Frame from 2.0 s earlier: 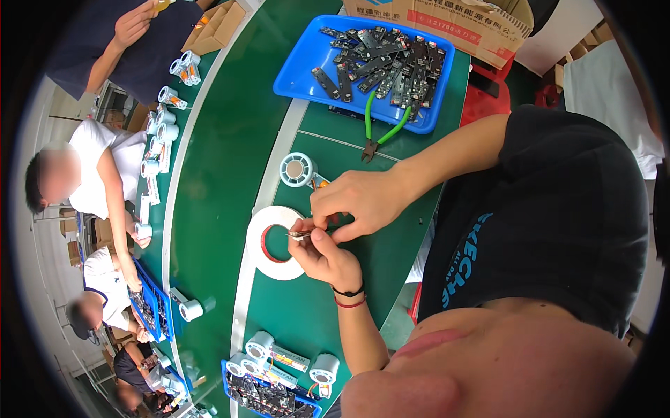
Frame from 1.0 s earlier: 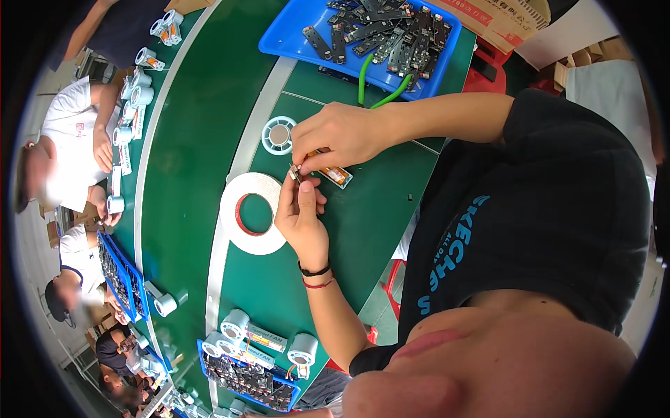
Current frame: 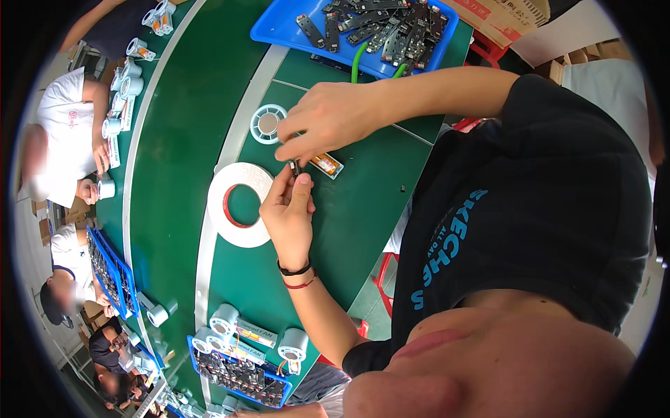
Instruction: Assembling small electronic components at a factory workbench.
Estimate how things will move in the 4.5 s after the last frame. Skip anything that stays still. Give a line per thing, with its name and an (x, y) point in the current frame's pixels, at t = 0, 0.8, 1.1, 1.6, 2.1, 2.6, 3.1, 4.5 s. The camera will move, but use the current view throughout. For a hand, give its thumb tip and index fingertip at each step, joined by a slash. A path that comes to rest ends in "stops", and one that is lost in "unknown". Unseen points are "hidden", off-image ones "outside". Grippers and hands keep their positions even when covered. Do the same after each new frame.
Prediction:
narrow black circuit board: (296, 170) (295, 183) (293, 181) (288, 170) (296, 179) (293, 177) (293, 177) (307, 154)
left hand: (302, 174)/(295, 163) (285, 179)/(289, 159) (286, 177)/(289, 160) (294, 173)/(279, 157) (302, 175)/(284, 159) (298, 175)/(281, 159) (296, 176)/(280, 161) (302, 163)/(290, 149)
right hand: (301, 159)/(300, 146) (302, 171)/(300, 167) (296, 168)/(297, 164) (305, 169)/(303, 164) (303, 149)/(302, 146) (302, 153)/(302, 149) (304, 154)/(308, 150) (312, 153)/(309, 147)

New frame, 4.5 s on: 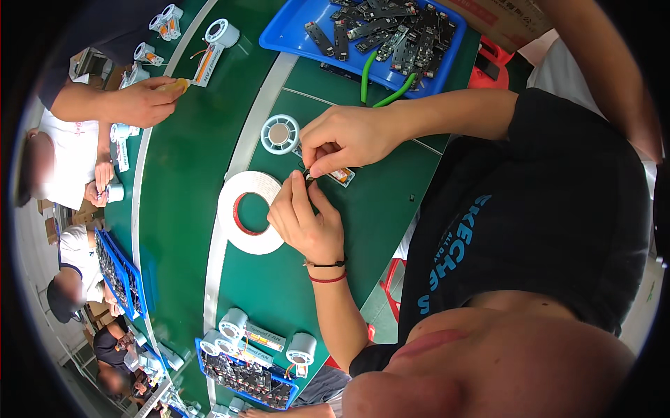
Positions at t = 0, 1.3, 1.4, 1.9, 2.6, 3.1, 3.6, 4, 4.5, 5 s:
narrow black circuit board: (309, 186) (317, 192) (313, 194) (305, 191) (309, 187) (331, 132) stops
white tape roll with red core: (252, 212) (252, 212) (252, 212) (252, 212) (252, 212) (262, 194) (251, 169) (244, 149) (235, 167) (237, 176)
left hand: (309, 183)/(296, 171) (328, 181)/(309, 170) (321, 182)/(301, 173) (293, 173)/(287, 162) (295, 161)/(295, 149) (304, 169)/(275, 163) (288, 138)/(265, 142) (250, 133)/(243, 130) (246, 147)/(232, 161) (247, 160)/(237, 177)
right hand: (318, 175)/(316, 168) (327, 154)/(321, 151) (327, 151)/(323, 148) (335, 165)/(327, 164) (340, 142)/(335, 140) (331, 119)/(326, 113) (289, 123)/(279, 119) (257, 128)/(249, 126) (157, 182)/(150, 169) (159, 204)/(161, 198)

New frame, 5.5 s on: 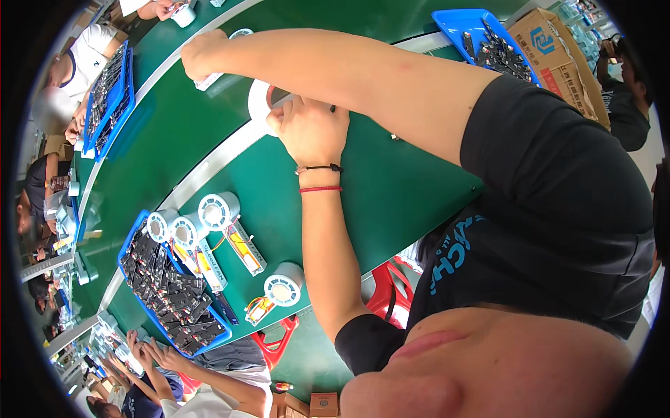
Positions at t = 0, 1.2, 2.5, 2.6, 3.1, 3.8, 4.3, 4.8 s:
narrow black circuit board: (397, 136) (397, 136) (371, 132) (370, 132) (364, 129) stops
white tape roll with red core: (283, 100) (300, 90) (332, 85) stops
left hand: (343, 85)/(320, 88) (350, 81)/(324, 73) (425, 121)/(421, 102) (425, 120)/(421, 101) (428, 112)/(418, 92) (431, 111)/(418, 92) (428, 107)/(417, 85) (424, 110)/(420, 85)
right hand: (198, 67)/(199, 57) (191, 102)/(189, 99) (449, 96)/(439, 89) (449, 95)/(440, 89) (445, 93)/(436, 88) (442, 93)/(431, 89) (445, 92)/(434, 88) (447, 91)/(435, 89)

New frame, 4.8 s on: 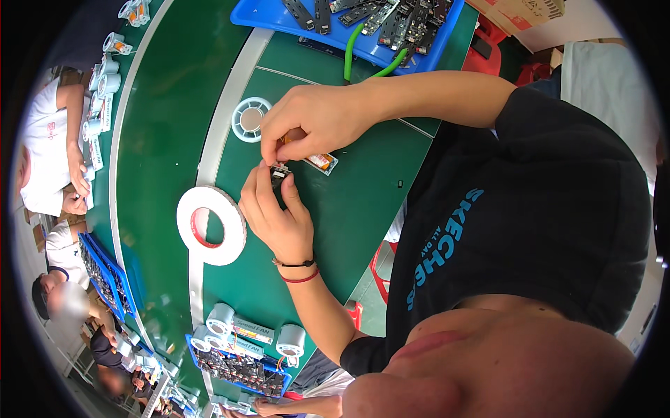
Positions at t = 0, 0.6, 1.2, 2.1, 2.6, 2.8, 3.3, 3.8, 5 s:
narrow black circuit board: (278, 185) (266, 188) (272, 182) (276, 178) (285, 174) (283, 186) hidden hidden (291, 176)
white tape roll with red core: (210, 226) (210, 226) (210, 226) (210, 226) (210, 226) (210, 228) (190, 214) (191, 219) (188, 228)
left hand: (288, 176)/(265, 162) (276, 177)/(253, 168) (280, 173)/(260, 158) (288, 176)/(268, 159) (281, 185)/(256, 170) (237, 217)/(205, 207) (216, 212)/(195, 207) (214, 220)/(195, 212) (208, 211)/(192, 212)
right hand: (284, 156)/(274, 162) (287, 156)/(283, 162) (286, 167)/(276, 152) (296, 161)/(294, 141) (297, 164)/(294, 143) (294, 166)/(282, 150) (223, 214)/(206, 206) (219, 212)/(214, 209) (161, 151)/(144, 149)

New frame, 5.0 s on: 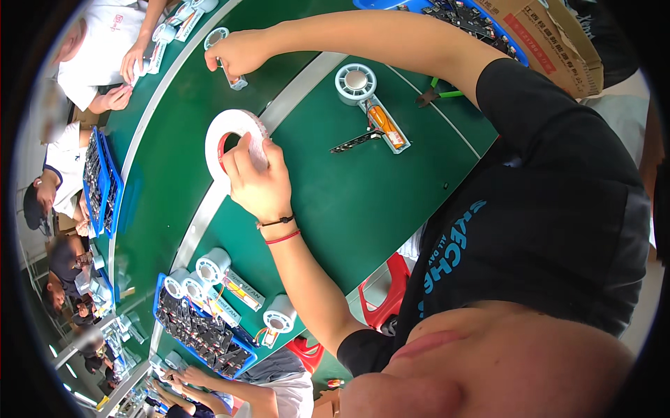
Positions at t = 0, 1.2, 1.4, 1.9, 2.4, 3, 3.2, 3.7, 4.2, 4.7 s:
narrow black circuit board: (356, 141) (356, 141) (356, 141) (356, 141) (343, 147) (343, 146) (346, 143) (344, 136) (348, 132) (352, 129)
white tape roll with red core: (237, 148) (237, 151) (241, 145) (267, 158) (264, 166) stops
left hand: (263, 142)/(248, 136) (269, 143)/(250, 137) (274, 136)/(256, 129) (315, 136)/(292, 125) (356, 143)/(346, 119) (335, 128)/(337, 113) (337, 127)/(339, 113) (342, 130)/(335, 111) (349, 132)/(340, 113) (352, 131)/(343, 114)
right hand: (231, 78)/(214, 70) (198, 114)/(200, 116) (197, 108)/(197, 115) (314, 83)/(298, 84) (391, 120)/(383, 117) (371, 120)/(371, 117) (371, 123)/(370, 118) (371, 115)/(368, 110) (369, 118)/(371, 111) (370, 114)/(375, 109)

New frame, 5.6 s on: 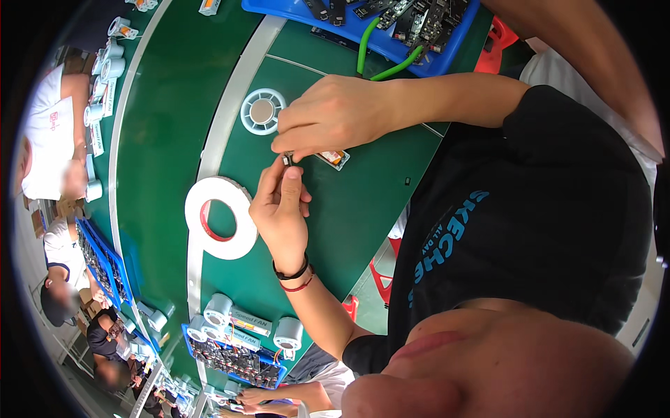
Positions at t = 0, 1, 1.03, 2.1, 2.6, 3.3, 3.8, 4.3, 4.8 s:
narrow black circuit board: (290, 165) (298, 186) stops
white tape roll with red core: (221, 217) (219, 202) (215, 201) (211, 176) (196, 192) (197, 192) (197, 193) (181, 203) (197, 197)
left hand: (291, 168)/(288, 155) (255, 203)/(228, 205) (256, 202)/(228, 204) (222, 226)/(221, 207) (227, 186)/(208, 189) (231, 181)/(210, 187) (229, 185)/(209, 190) (216, 189)/(186, 193) (222, 195)/(198, 188)
right hand: (303, 150)/(299, 142) (303, 170)/(295, 155) (293, 173)/(284, 158) (259, 261)/(246, 263) (150, 94)/(145, 74) (158, 117)/(152, 103) (156, 121)/(151, 111) (192, 192)/(179, 189) (219, 203)/(213, 195)

